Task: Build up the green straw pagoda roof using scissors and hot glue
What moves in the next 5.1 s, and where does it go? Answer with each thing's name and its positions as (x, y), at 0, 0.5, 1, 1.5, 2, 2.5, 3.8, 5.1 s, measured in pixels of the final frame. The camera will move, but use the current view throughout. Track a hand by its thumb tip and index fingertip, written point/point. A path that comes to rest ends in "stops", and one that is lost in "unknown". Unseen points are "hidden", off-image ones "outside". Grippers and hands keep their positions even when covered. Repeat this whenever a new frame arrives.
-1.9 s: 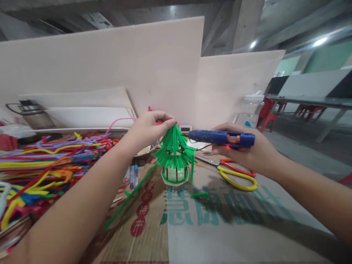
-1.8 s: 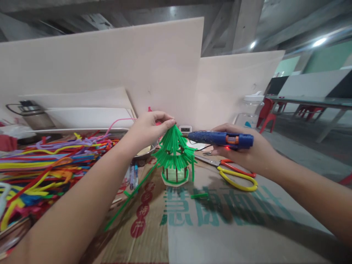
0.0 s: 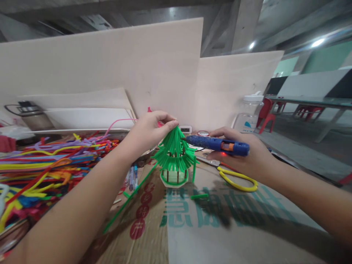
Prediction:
short green straw piece: (200, 197) (200, 197) (200, 197) (200, 197) (196, 194) (183, 139) hidden hidden
right hand: (206, 155)/(207, 141) (213, 135)/(216, 128) (203, 140)/(205, 139) (212, 142)/(214, 141) (203, 194)/(203, 197) (188, 144)/(193, 150) (182, 149)/(189, 154) (181, 153)/(184, 140)

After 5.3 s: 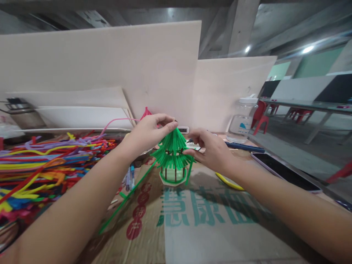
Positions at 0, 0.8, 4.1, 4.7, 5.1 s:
green straw pagoda: (173, 155) (176, 156) (180, 154) stops
scissors with yellow and red handles: (225, 180) hidden (239, 168) (236, 168) (235, 168)
left hand: (179, 124)/(177, 125) (181, 125)/(179, 128) (174, 176)/(168, 170) stops
right hand: (183, 152)/(186, 139) (185, 153)/(179, 151) (232, 179)/(224, 172) (230, 183)/(223, 174) (229, 184)/(221, 174)

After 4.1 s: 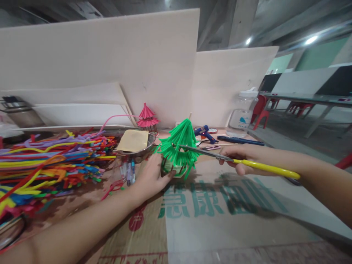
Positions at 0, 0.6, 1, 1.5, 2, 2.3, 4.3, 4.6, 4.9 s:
scissors with yellow and red handles: (238, 161) (235, 161) (234, 161) (233, 162) (233, 162) (233, 162) (217, 164) (216, 165) (219, 163)
right hand: (230, 172)/(223, 166) (229, 176)/(221, 168) (228, 176)/(220, 167) (227, 176)/(219, 168) (226, 175)/(218, 168) (226, 176)/(217, 167) (215, 164)/(214, 156) (213, 161)/(209, 157) (213, 158)/(208, 155)

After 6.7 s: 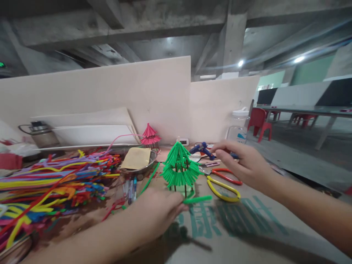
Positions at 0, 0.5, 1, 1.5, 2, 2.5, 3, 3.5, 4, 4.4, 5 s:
green straw pagoda: (180, 169) (180, 169) (180, 169) (180, 169) (180, 169) (180, 169) (180, 171) (174, 173) stops
blue hot glue gun: (201, 149) (201, 149) (201, 149) (201, 149) (201, 149) (201, 149) (201, 149) (201, 149) (199, 148) (200, 149) (210, 145)
longer green straw piece: (195, 200) (188, 145) (188, 141) (178, 151) (196, 158) (190, 154) (193, 146) (197, 195) stops
left hand: (182, 202)/(174, 211) (182, 144)/(180, 148) (170, 142)/(163, 148) (165, 138)/(159, 148) (173, 145)/(167, 154) (176, 143)/(169, 150) (180, 145)/(181, 144) (175, 140)/(172, 144) (171, 142)/(172, 145) (172, 143)/(172, 147) (171, 140)/(168, 144)
right hand: (215, 152)/(209, 157) (198, 148)/(192, 151) (210, 145)/(201, 146) (202, 157)/(197, 158) (205, 149)/(201, 152) (199, 159)/(202, 165) (202, 151)/(209, 159) (200, 166)/(211, 173) (206, 157)/(205, 149) (207, 159)/(206, 149) (208, 155)/(209, 151)

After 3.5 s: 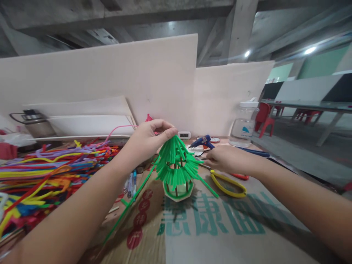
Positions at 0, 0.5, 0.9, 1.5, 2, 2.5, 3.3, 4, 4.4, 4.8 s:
green straw pagoda: (177, 166) (174, 168) (173, 170) (175, 168) (169, 167) (165, 172) (171, 171) stops
blue hot glue gun: (203, 142) (203, 141) (203, 142) (214, 138) (213, 139) stops
left hand: (179, 130)/(175, 135) (174, 132)/(174, 136) (175, 133)/(175, 138) (174, 129)/(170, 134) (173, 127)/(167, 133) (173, 129)/(165, 135) (173, 129)/(167, 134) (168, 144)/(174, 136) (174, 139)/(179, 137) (178, 134)/(176, 137)
right hand: (203, 160)/(215, 167) (209, 151)/(208, 142) (209, 154)/(208, 143) (211, 149)/(211, 145) stops

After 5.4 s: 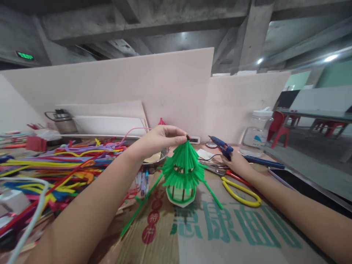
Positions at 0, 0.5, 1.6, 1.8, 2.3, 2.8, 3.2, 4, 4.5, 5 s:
green straw pagoda: (183, 172) (184, 176) (185, 170) (185, 170) (186, 170) (190, 168) (184, 171) (185, 174) stops
blue hot glue gun: (222, 146) (221, 146) (220, 146) (220, 147) (226, 140) (240, 123) (264, 114) (232, 144) stops
left hand: (188, 140)/(188, 141) (194, 147)/(189, 142) (186, 147)/(193, 132) (184, 150)/(193, 133) (192, 143)/(187, 142) (190, 137)/(189, 139) (188, 135)/(186, 137) (189, 138)/(186, 142) (192, 139)/(188, 141) (192, 140)/(189, 142)
right hand: (221, 156)/(222, 155) (220, 156)/(223, 155) (220, 156)/(222, 154) (220, 156)/(221, 153) (224, 148)/(226, 148) (229, 132)/(228, 130) (242, 127)/(237, 128) (225, 155)/(222, 166) (221, 153)/(224, 151) (218, 156)/(224, 151)

